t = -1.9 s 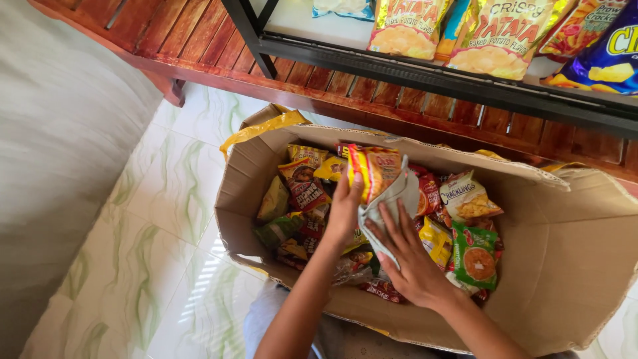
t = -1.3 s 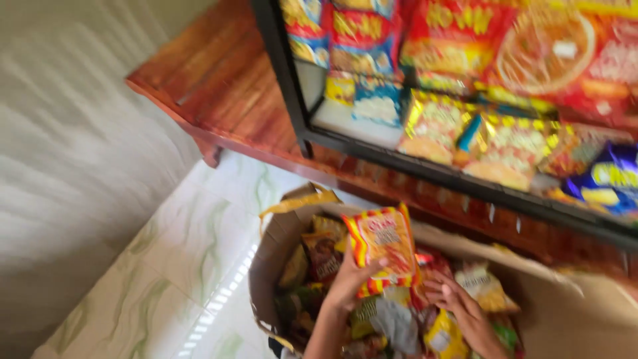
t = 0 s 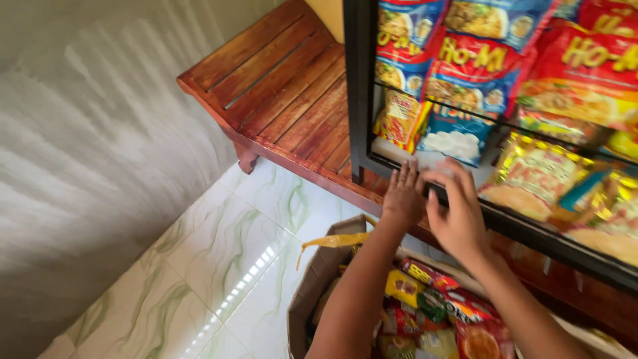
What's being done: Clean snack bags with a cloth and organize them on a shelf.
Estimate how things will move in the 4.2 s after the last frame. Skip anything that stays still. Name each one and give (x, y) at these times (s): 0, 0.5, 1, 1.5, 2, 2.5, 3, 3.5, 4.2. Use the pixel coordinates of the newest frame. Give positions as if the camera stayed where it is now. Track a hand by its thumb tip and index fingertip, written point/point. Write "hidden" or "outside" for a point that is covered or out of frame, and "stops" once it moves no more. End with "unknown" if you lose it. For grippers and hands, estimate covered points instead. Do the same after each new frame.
yellow Loaded snack bag: outside outside outside outside outside outside (468, 324) (486, 338) outside
left hand: (422, 201)/(421, 165) outside/(496, 334) outside outside outside outside (464, 350)/(435, 310) outside/(465, 302) outside
right hand: (433, 193)/(433, 174) outside outside outside outside outside outside outside outside

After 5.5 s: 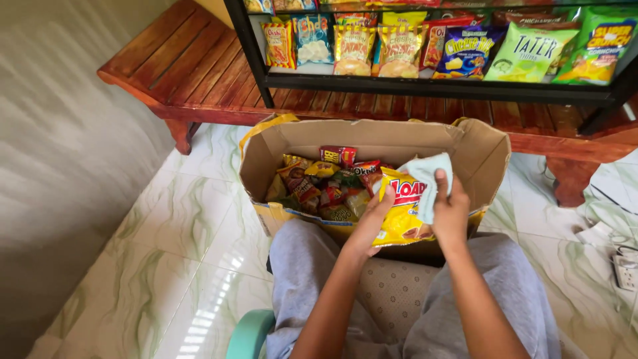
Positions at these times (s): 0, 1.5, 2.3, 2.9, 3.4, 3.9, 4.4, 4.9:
light blue cloth: (431, 182) (413, 205) (380, 184) (378, 182) (379, 187) (409, 216) (390, 191) (393, 207)
yellow Loaded snack bag: (403, 207) (391, 247) (361, 217) (358, 203) (363, 196) (389, 214) (363, 204) (383, 216)
left hand: (387, 190)/(406, 189) (378, 226)/(393, 229) (355, 207)/(370, 207) (338, 199)/(372, 198) (340, 202)/(375, 196) (367, 221)/(370, 195) (373, 225)/(360, 204) (391, 248)/(385, 202)
right hand: (429, 176)/(428, 171) (419, 209)/(414, 208) (389, 204)/(393, 181) (360, 231)/(362, 201) (349, 239)/(382, 195) (397, 220)/(400, 210) (399, 224)/(387, 202) (377, 224)/(397, 198)

